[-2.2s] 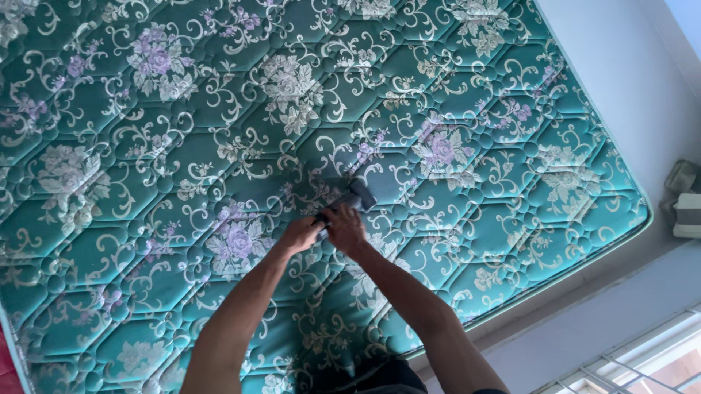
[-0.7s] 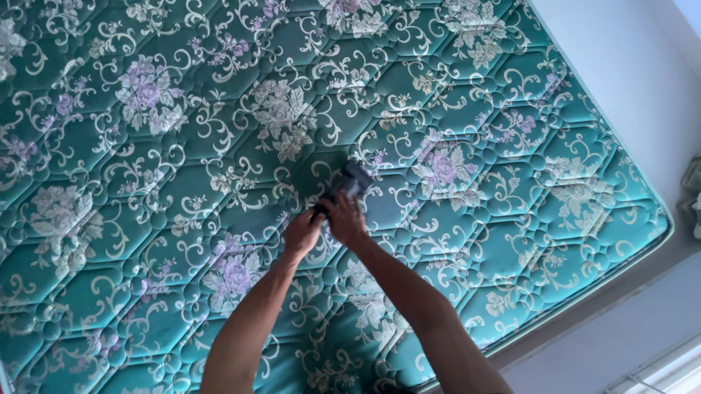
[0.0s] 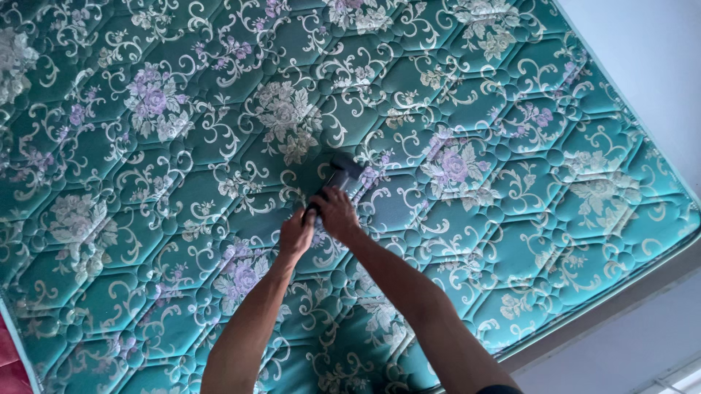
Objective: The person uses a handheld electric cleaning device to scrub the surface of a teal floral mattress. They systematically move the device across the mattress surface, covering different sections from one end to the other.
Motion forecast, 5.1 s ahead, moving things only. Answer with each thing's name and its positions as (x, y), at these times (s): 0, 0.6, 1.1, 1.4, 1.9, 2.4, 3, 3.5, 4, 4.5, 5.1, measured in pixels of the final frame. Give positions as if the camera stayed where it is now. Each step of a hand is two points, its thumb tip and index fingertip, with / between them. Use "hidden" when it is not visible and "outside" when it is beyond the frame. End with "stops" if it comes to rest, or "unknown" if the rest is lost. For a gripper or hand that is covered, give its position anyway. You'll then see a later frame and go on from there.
black handheld vacuum cleaner: (334, 183) (389, 194) (404, 208) (360, 253) (394, 236) (416, 227) (356, 273) (424, 236) (395, 260) (365, 296) (452, 255)
left hand: (311, 212)/(310, 214) (367, 214)/(361, 223) (383, 229)/(375, 235) (338, 270)/(334, 269) (371, 250)/(369, 262) (402, 240)/(396, 253) (338, 281)/(331, 298) (413, 247)/(402, 253) (383, 276)/(382, 279) (351, 297)/(344, 313) (447, 266)/(434, 271)
right hand: (319, 213)/(312, 198) (374, 220)/(370, 201) (388, 234)/(386, 218) (344, 275)/(340, 259) (378, 258)/(375, 241) (404, 246)/(402, 230) (342, 291)/(338, 275) (413, 255)/(409, 241) (384, 280)/(380, 265) (353, 310)/(349, 294) (445, 274)/(439, 259)

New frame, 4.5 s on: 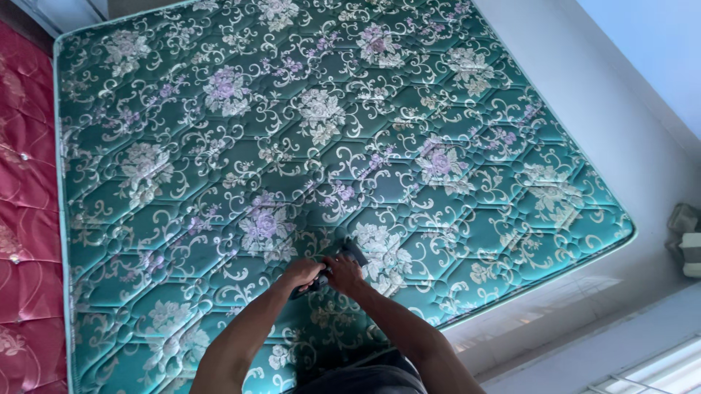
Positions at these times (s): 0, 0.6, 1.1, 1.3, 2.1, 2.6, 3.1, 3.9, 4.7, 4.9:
black handheld vacuum cleaner: (337, 265) (421, 237) (370, 255) (345, 271) (435, 252) (416, 265) (352, 297) (470, 273) (365, 321) (385, 320)
left hand: (325, 264)/(315, 279) (416, 246)/(404, 254) (360, 260)/(350, 276) (332, 274)/(322, 289) (425, 263)/(412, 272) (404, 277)/(397, 282) (333, 305)/(320, 321) (461, 286)/(447, 301) (338, 325)/(324, 342) (358, 330)/(347, 344)
right hand: (325, 275)/(323, 260) (414, 254)/(409, 239) (358, 268)/(357, 255) (330, 282)/(330, 271) (423, 266)/(421, 254) (402, 278)/(403, 265) (334, 316)/(334, 299) (459, 290)/(458, 276) (343, 338)/(346, 317) (363, 339)/(366, 320)

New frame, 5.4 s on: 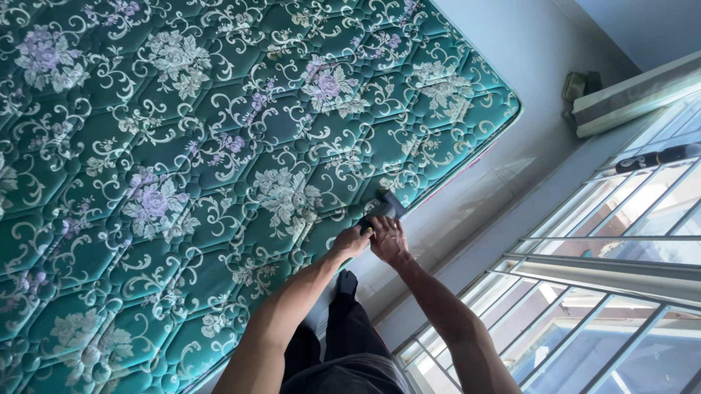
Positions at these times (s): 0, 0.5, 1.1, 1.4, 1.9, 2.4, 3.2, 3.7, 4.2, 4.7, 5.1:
black handheld vacuum cleaner: (379, 214) (339, 252) (313, 281) (353, 238) (371, 212) (337, 244) (394, 185) (409, 172) (374, 193) (373, 187) (407, 158)
left hand: (373, 229)/(363, 235) (326, 278)/(330, 269) (291, 306)/(285, 311) (334, 270)/(340, 258) (356, 240)/(360, 232) (318, 269)/(316, 268) (379, 210)/(381, 202) (397, 194)/(397, 191) (359, 209)/(352, 221) (357, 204)/(351, 217) (396, 178)/(393, 183)
right hand: (371, 236)/(367, 218) (328, 278)/(324, 260) (298, 313)/(292, 293) (341, 266)/(337, 248) (360, 238)/(356, 220) (322, 271)/(317, 253) (384, 207)/(380, 190) (401, 194)/(398, 177) (360, 214)/(357, 199) (360, 210)/(358, 193) (398, 180)/(396, 163)

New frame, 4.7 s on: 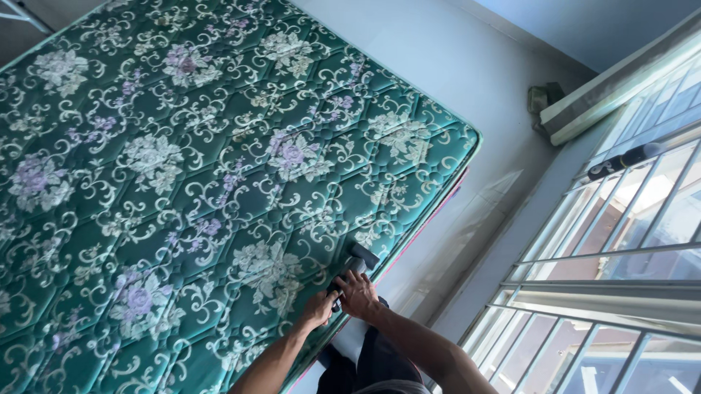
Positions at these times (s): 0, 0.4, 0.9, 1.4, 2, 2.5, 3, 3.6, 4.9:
black handheld vacuum cleaner: (353, 269) (385, 231) (388, 230) (345, 281) (356, 263) (376, 238) (329, 275) (316, 279) (324, 265)
left hand: (338, 290)/(336, 304) (377, 254)/(377, 258) (376, 253)/(380, 256) (328, 300)/(326, 316) (344, 286)/(343, 297) (363, 265)/(365, 263) (309, 300)/(309, 312) (295, 304)/(296, 312) (309, 284)/(306, 297)
right hand: (341, 297)/(335, 279) (379, 256)/(374, 239) (379, 254)/(374, 239) (333, 308)/(327, 289) (346, 292)/(340, 275) (366, 262)/(361, 246) (315, 308)/(310, 287) (302, 310)/(295, 293) (313, 292)/(305, 275)

